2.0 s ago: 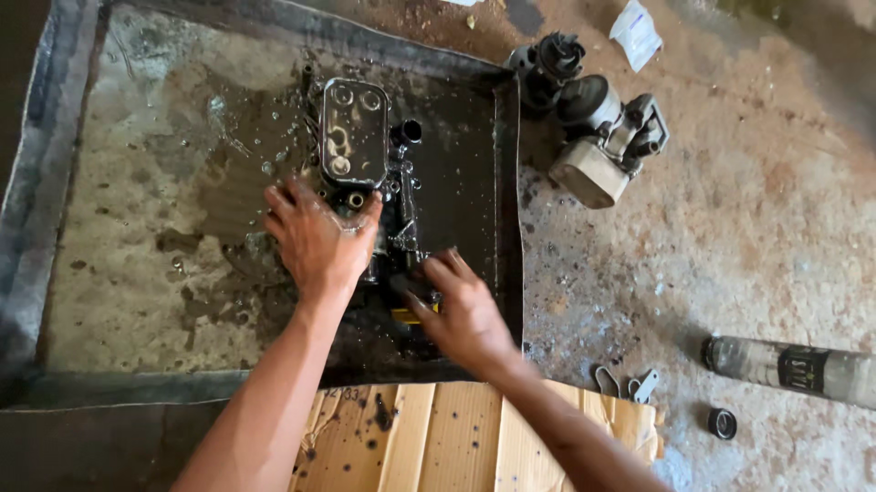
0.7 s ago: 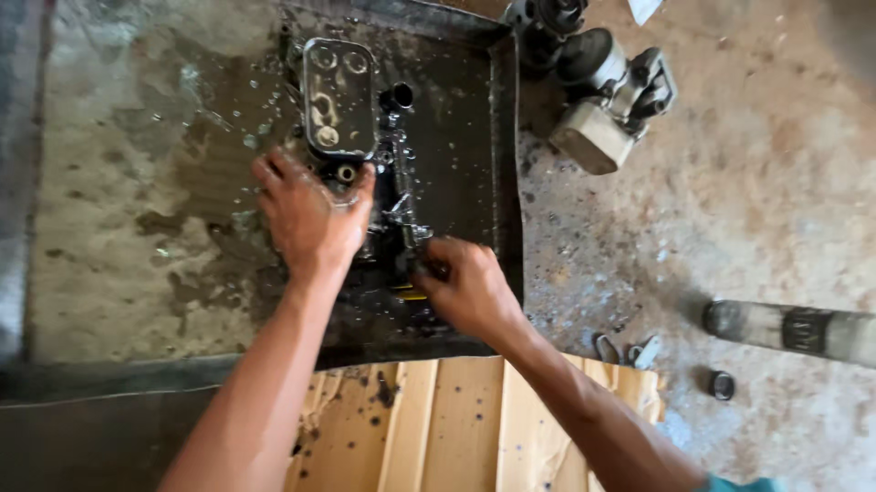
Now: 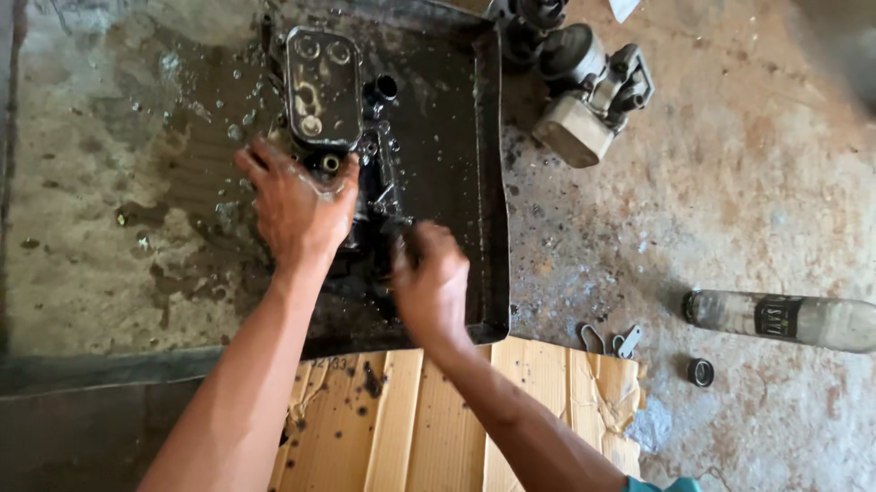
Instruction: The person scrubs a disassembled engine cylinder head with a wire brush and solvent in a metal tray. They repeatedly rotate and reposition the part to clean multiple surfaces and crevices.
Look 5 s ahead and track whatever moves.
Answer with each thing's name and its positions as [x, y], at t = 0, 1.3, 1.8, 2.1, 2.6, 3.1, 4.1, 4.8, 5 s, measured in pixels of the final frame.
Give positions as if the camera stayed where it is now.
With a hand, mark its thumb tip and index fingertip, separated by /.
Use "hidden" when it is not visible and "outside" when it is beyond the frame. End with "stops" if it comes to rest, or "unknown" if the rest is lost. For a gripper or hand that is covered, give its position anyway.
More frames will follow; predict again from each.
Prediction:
oily engine housing with yellow cap: [341, 164] [312, 188] [308, 181] [312, 187] [318, 187] [303, 185] [312, 184] stops
small dark wire scrubber: [404, 246] [427, 220] [420, 223] [430, 221] [418, 243] [400, 218] [395, 190] [366, 171] [356, 145]
left hand: [353, 163]/[249, 141] [345, 189]/[329, 142] [343, 182]/[328, 138] [340, 184]/[325, 139] [342, 186]/[333, 143] [341, 203]/[329, 148] [338, 206]/[306, 116] stops
right hand: [396, 238]/[410, 229] [430, 225]/[434, 212] [427, 247]/[419, 214] [426, 226]/[431, 216] [418, 268]/[413, 230] [405, 236]/[403, 209] [377, 184]/[379, 186] [357, 172]/[354, 158] [359, 148]/[361, 135]

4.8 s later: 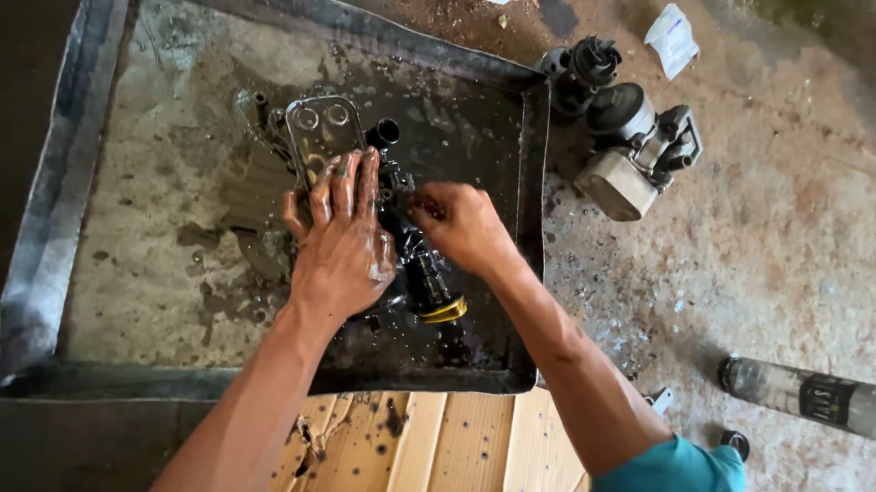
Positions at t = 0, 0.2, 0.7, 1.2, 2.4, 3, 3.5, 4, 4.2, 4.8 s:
small dark wire scrubber: [412, 205] [407, 181] [414, 192] [404, 184] [409, 201] [419, 191] [417, 204] [409, 195] [460, 186] [427, 223]
left hand: [382, 234]/[365, 152] [383, 240]/[366, 155] [383, 237]/[364, 153] [384, 237]/[353, 154] [373, 212]/[349, 141] [372, 213]/[351, 143] [369, 214]/[348, 144] [369, 213]/[347, 143] stops
right hand: [404, 205]/[402, 191] [409, 184]/[412, 172] [405, 202]/[412, 196] [405, 181]/[402, 168] [401, 211]/[425, 192] [418, 181]/[415, 186] [433, 242]/[393, 214] [440, 239]/[402, 222] [465, 198]/[457, 177] [444, 255]/[433, 219]

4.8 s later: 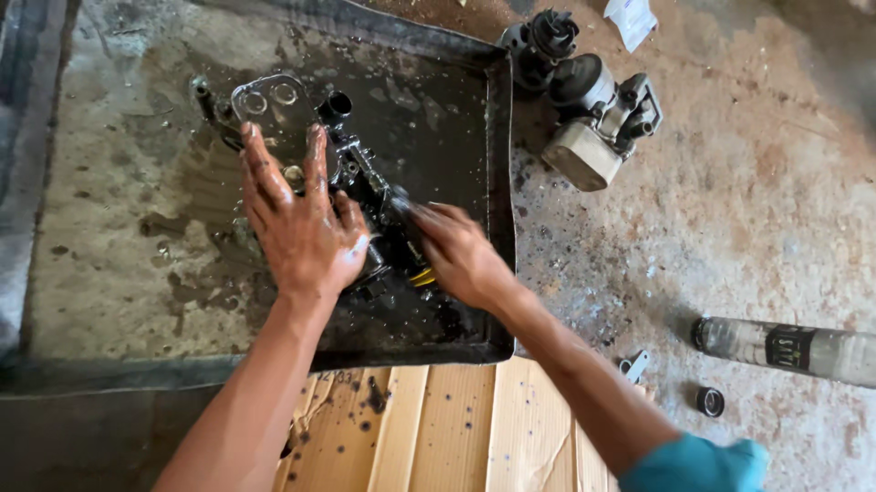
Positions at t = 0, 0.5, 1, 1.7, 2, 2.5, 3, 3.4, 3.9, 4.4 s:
oily engine housing with yellow cap: [326, 193] [327, 190] [328, 195] [328, 190] [333, 196] [334, 200] [334, 178] [343, 183] [340, 189] [336, 181]
small dark wire scrubber: [402, 208] [413, 241] [414, 238] [431, 241] [438, 245] [432, 250] [440, 204] [447, 213] [395, 200] [434, 209]
left hand: [340, 199]/[314, 126] [338, 194]/[315, 124] [344, 195]/[321, 128] [343, 195]/[316, 126] [347, 198]/[320, 128] [344, 194]/[326, 126] [376, 202]/[255, 173] [377, 244]/[281, 159] [379, 250]/[276, 157] [344, 257]/[286, 140]
right hand: [422, 238]/[408, 203] [432, 274]/[406, 248] [413, 240]/[418, 229] [432, 272]/[431, 238] [431, 253]/[435, 246] [432, 253]/[439, 251] [449, 217]/[450, 197] [447, 227]/[450, 213] [384, 201]/[393, 190] [436, 228]/[433, 204]

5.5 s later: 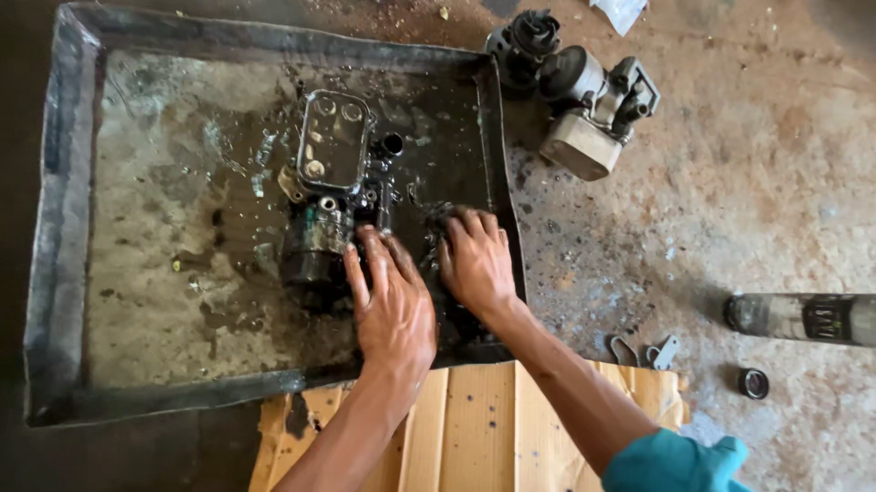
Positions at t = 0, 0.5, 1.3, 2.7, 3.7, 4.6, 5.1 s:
oily engine housing with yellow cap: [341, 208] [332, 203] [354, 226] [352, 226] [344, 244] [336, 226] [336, 232]
small dark wire scrubber: [443, 224] [443, 230] [379, 209] [382, 172] [374, 248] [363, 235] [371, 231]
left hand: [405, 303]/[388, 240] [401, 294]/[389, 231] [373, 299]/[339, 212] [388, 277]/[330, 195] [354, 292]/[300, 210] [361, 271]/[307, 194] [355, 274]/[301, 192]
right hand: [438, 253]/[443, 229] [442, 269]/[445, 240] [370, 215]/[365, 185] [404, 190]/[388, 171] [385, 256]/[381, 235] [376, 264]/[345, 245] [390, 247]/[354, 224]

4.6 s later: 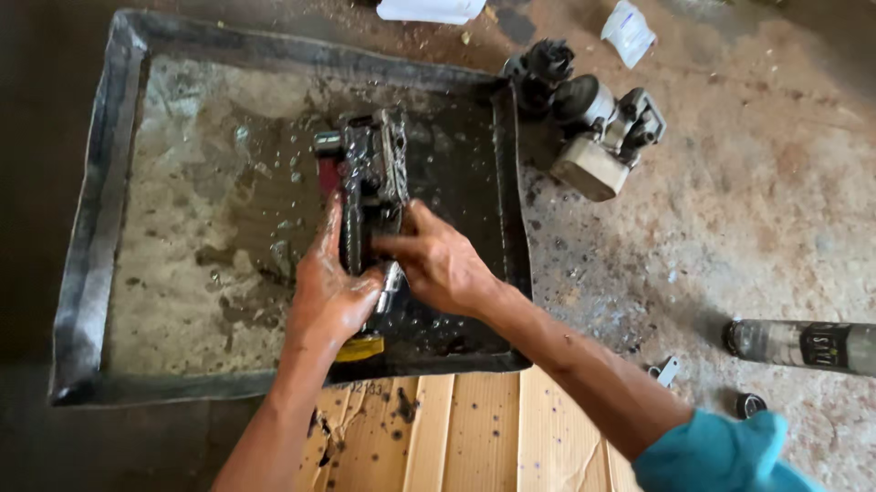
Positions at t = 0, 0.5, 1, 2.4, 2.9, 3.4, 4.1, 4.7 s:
oily engine housing with yellow cap: [365, 227] [366, 232] [367, 229] [373, 229] [370, 224] [373, 225] [384, 226] [380, 223]
small dark wire scrubber: [390, 236] [398, 233] [430, 266] [413, 167] [420, 182] [450, 202] [416, 195] [431, 184]
left hand: [386, 270]/[341, 195] [380, 273]/[336, 193] [395, 276]/[343, 191] [377, 276]/[355, 188] [374, 266]/[351, 173] [373, 277]/[353, 180] [389, 255]/[358, 184] [383, 252]/[351, 188]
right hand: [400, 264]/[372, 245] [414, 249]/[383, 225] [447, 277]/[431, 248] [444, 209]/[412, 171] [447, 200]/[410, 178] [478, 239]/[454, 200] [440, 221]/[418, 176] [462, 210]/[444, 183]

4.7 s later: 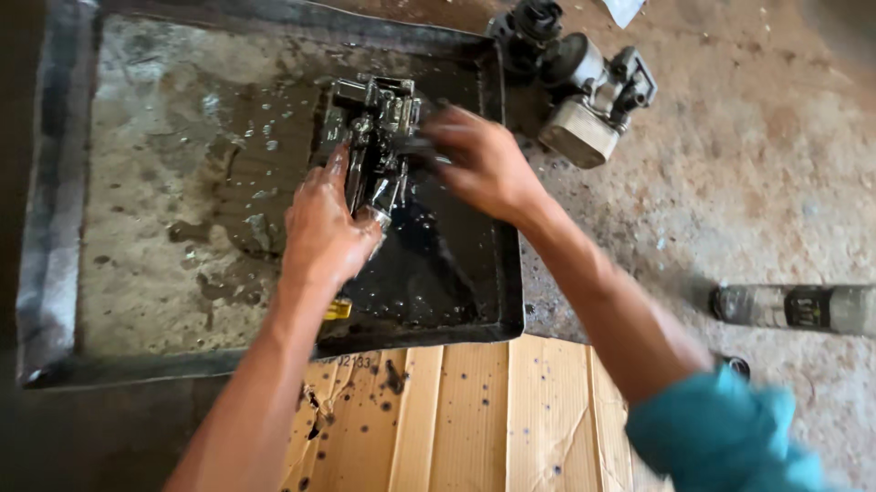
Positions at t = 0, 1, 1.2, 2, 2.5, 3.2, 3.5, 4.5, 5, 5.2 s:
oily engine housing with yellow cap: [364, 189] [370, 204] [370, 192] [353, 189] [359, 181] [345, 185] [326, 187] [332, 169] stops
small dark wire scrubber: [418, 145] [400, 200] [415, 213] [444, 223] [394, 209] [358, 243] [417, 259] [373, 209] [439, 198] [427, 246]
left hand: [368, 220]/[331, 151] [367, 184]/[349, 158] [363, 180]/[346, 154] [322, 180]/[309, 163] [336, 208]/[312, 171] [315, 207]/[311, 191] [285, 212]/[289, 214] [283, 231]/[310, 268] [292, 220]/[278, 255] [302, 224]/[278, 240]
right hand: [451, 173]/[432, 144] [392, 238]/[389, 210] [387, 231]/[386, 208] [448, 231]/[449, 215] [410, 243]/[402, 207] [353, 275]/[349, 258] [410, 272]/[403, 258] [323, 253]/[373, 203] [422, 226]/[434, 205] [432, 247]/[425, 230]

